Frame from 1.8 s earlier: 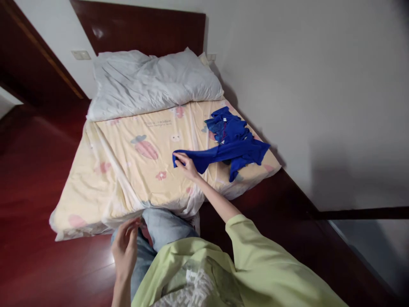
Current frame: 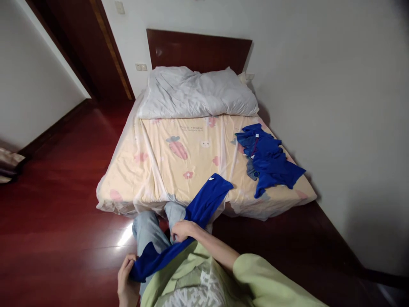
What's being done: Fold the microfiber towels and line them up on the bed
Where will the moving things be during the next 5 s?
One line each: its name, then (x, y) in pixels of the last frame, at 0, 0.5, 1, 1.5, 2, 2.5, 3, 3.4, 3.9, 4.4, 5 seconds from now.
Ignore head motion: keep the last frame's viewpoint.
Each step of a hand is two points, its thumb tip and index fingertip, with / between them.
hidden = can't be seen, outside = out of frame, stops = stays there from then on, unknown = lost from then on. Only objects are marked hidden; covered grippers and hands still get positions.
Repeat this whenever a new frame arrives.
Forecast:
blue microfiber towel: (193, 220) (187, 229) (164, 255) (153, 261) (169, 231) (159, 222) (169, 224) (175, 207) (181, 192) (184, 140) (181, 173)
left hand: (135, 256)/(137, 261) (156, 256)/(155, 240) (138, 270)/(137, 274) (89, 291)/(89, 291) (68, 247)/(70, 244) (39, 251)/(60, 235) (48, 229)/(59, 223) (58, 213)/(59, 211) (92, 174)/(88, 175) (102, 139)/(103, 138) (130, 195)/(130, 196)
right hand: (178, 241)/(175, 242) (153, 255)/(151, 255) (178, 248)/(177, 247) (219, 217)/(213, 218) (236, 198)/(239, 195) (250, 183)/(247, 184) (260, 173)/(258, 172) (270, 180)/(268, 178) (259, 160)/(258, 159) unknown

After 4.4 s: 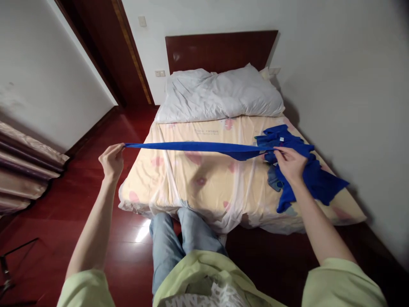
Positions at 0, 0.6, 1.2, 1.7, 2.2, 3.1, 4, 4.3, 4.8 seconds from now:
blue microfiber towel: (198, 148) (195, 180) (194, 180) (194, 179) (195, 177) (192, 172) (195, 175) stops
left hand: (124, 147)/(125, 146) (146, 197)/(147, 198) (154, 168)/(154, 167) (157, 164)/(156, 165) (159, 159)/(156, 157) (164, 184)/(159, 177) (197, 213)/(198, 209) (198, 198)/(197, 198) (197, 192)/(197, 191)

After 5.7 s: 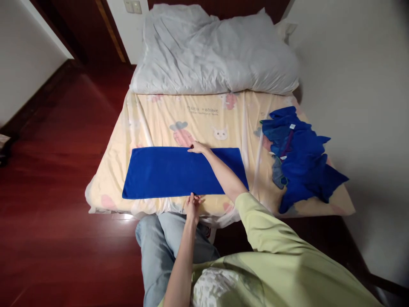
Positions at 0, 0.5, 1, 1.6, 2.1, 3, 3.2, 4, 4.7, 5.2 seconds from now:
blue microfiber towel: (185, 171) (185, 170) (158, 158) (205, 169) (311, 206) (215, 237) (207, 184) (197, 172) (198, 175) (198, 177)
left hand: (193, 190)/(195, 198) (179, 195)/(181, 205) outside/(15, 141) unknown
right hand: (188, 152)/(189, 149) (190, 138)/(193, 137) (216, 100)/(216, 87) outside/(392, 5) outside (277, 194)/(272, 180) (263, 145)/(265, 139) (220, 193)/(223, 193) (223, 197)/(224, 194) (225, 200)/(225, 198)

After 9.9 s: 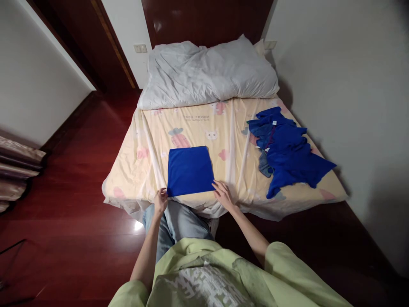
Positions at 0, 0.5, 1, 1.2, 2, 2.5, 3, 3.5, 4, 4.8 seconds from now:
left hand: (167, 195)/(168, 189) (171, 198)/(178, 189) (169, 200)/(177, 195) (169, 200)/(175, 195) (170, 183)/(171, 186) (170, 183)/(170, 183) (170, 184)/(170, 184) (172, 184)/(171, 184) (171, 185)/(174, 185) (174, 192)/(175, 183)
right hand: (215, 190)/(211, 184) (215, 191)/(206, 185) (218, 195)/(209, 191) (218, 194)/(211, 189) (215, 178)/(214, 181) (215, 178)/(214, 178) (216, 178)/(215, 179) (216, 178)/(215, 179) (217, 181)/(211, 180) (216, 188)/(212, 181)

